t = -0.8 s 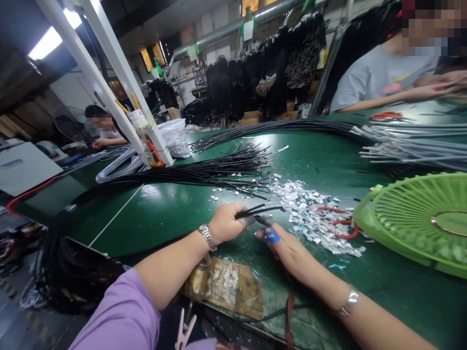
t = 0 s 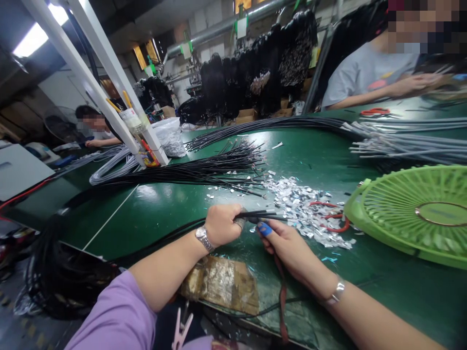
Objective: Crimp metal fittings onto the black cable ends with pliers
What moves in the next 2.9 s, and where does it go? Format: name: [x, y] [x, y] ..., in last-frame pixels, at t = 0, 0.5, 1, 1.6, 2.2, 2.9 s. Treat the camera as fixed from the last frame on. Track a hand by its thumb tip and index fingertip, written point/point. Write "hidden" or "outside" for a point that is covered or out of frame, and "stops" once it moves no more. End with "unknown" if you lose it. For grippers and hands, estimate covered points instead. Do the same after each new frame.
small bunch of black cables: [250, 215] [246, 208] [243, 203] [248, 212] [252, 228] [254, 219]
small pliers with red strap: [271, 231] [272, 232] [272, 235] [279, 225] [270, 224] [278, 216]
left hand: [243, 218]/[242, 221] [252, 216]/[245, 217] [252, 217]/[245, 218] [259, 228]/[244, 226] [259, 240]/[244, 237] [250, 227]/[243, 229]
right hand: [254, 221]/[259, 234] [256, 220]/[265, 234] [255, 225]/[262, 239] [264, 228]/[260, 226] [256, 236]/[265, 232] [264, 222]/[267, 220]

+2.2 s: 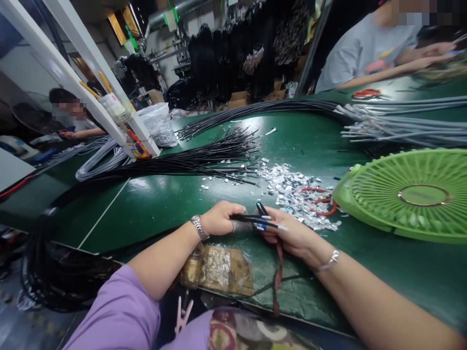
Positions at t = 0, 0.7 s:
small bunch of black cables: [247, 218] [248, 208]
small pliers with red strap: [263, 213] [271, 204]
left hand: [253, 229]/[239, 226] [244, 216]/[238, 218]
right hand: [251, 225]/[259, 220] [258, 210]/[261, 208]

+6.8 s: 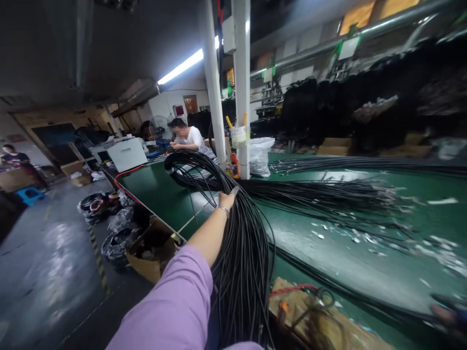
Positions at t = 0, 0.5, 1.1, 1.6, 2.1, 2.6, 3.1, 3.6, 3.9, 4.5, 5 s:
small bunch of black cables: hidden hidden [392, 302] [394, 304] [406, 306] [402, 307] [444, 328] outside [461, 293] [440, 264] [440, 271]
large bundle of long black cables: [226, 190] [236, 196] [213, 131] [220, 215] [214, 211] [212, 205] [229, 209] stops
left hand: [240, 185]/[229, 185] [258, 219]/[262, 228] [247, 108]/[264, 112] [299, 210]/[294, 216] [207, 221]/[203, 206] [216, 209]/[210, 198] [299, 241]/[295, 222] [456, 332]/[449, 322] outside/[445, 316] outside/[429, 290] outside/[437, 307]

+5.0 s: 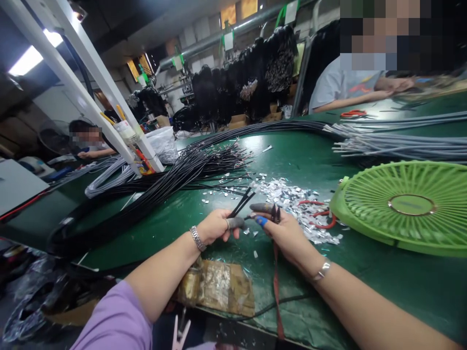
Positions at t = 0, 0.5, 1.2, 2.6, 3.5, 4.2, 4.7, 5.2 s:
small bunch of black cables: [239, 206] [243, 215] [233, 201] [232, 204] [237, 208] [241, 215] [246, 226] [247, 225]
small pliers with red strap: [276, 215] [267, 222] [266, 225] [268, 218] [272, 219] [277, 229] stops
left hand: [251, 221]/[243, 228] [239, 222]/[233, 228] [242, 212]/[237, 220] [246, 215]/[236, 223] [247, 225]/[238, 227] [248, 235]/[240, 236] [253, 244]/[245, 245] [253, 246]/[247, 243]
right hand: [253, 217]/[253, 209] [243, 223]/[251, 225] [244, 225]/[250, 231] [245, 221]/[249, 219] [250, 226]/[249, 216] [254, 236]/[256, 241] [255, 239]/[261, 241] [255, 241]/[261, 244]

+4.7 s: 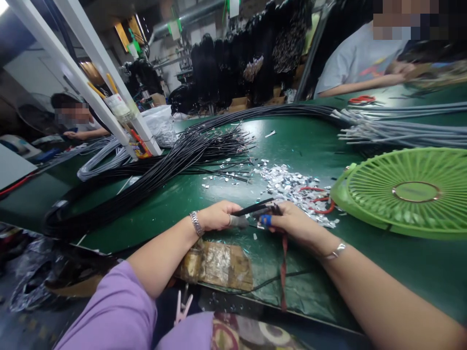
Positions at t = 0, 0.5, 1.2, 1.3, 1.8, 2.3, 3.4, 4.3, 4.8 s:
small bunch of black cables: [248, 209] [249, 208] [249, 212] [249, 213] [238, 203] [236, 208] [239, 195] [239, 197] [244, 203]
small pliers with red strap: [277, 211] [277, 212] [273, 213] [273, 213] [264, 212] [257, 226] [259, 208] stops
left hand: [255, 227]/[245, 227] [255, 228]/[247, 226] [256, 232]/[244, 227] [256, 233]/[244, 229] [243, 220]/[240, 217] [240, 225]/[237, 220] [237, 205]/[232, 208] [235, 204]/[230, 208] [234, 208]/[232, 208]
right hand: [257, 221]/[262, 223] [257, 223]/[262, 226] [254, 227]/[265, 227] [253, 227]/[263, 224] [265, 207]/[260, 231] [259, 225]/[261, 240] [256, 210]/[250, 206] [254, 207]/[249, 206] [252, 211]/[244, 207]

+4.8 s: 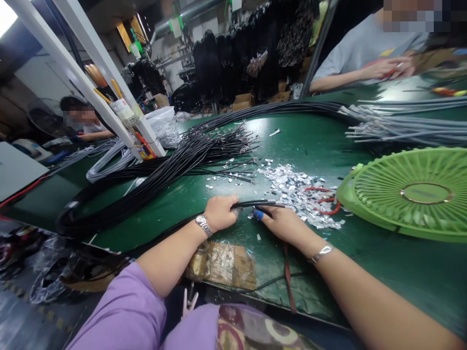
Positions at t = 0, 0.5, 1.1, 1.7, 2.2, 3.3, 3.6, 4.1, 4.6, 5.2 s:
small bunch of black cables: [248, 203] [248, 202] [247, 198] [244, 191] [245, 197] [240, 187] [245, 189] [237, 190] [241, 212] [241, 193]
small pliers with red strap: [264, 211] [267, 210] [267, 203] [265, 201] [265, 203] [272, 206] [272, 201] [262, 205] [262, 226] [267, 203]
left hand: [238, 209]/[236, 209] [238, 208]/[235, 208] [251, 209]/[242, 210] [254, 204]/[243, 209] [250, 207]/[243, 206] [250, 200]/[242, 207] [254, 204]/[243, 210] [246, 204]/[240, 206] [246, 228]/[241, 221] [251, 204]/[243, 209]
right hand: [256, 211]/[248, 207] [255, 207]/[251, 212] [251, 205]/[255, 207] [250, 206]/[252, 207] [251, 207]/[254, 209] [255, 203]/[254, 206] [252, 202]/[254, 207] [260, 200]/[254, 214] [261, 227]/[260, 237] [258, 207]/[260, 212]

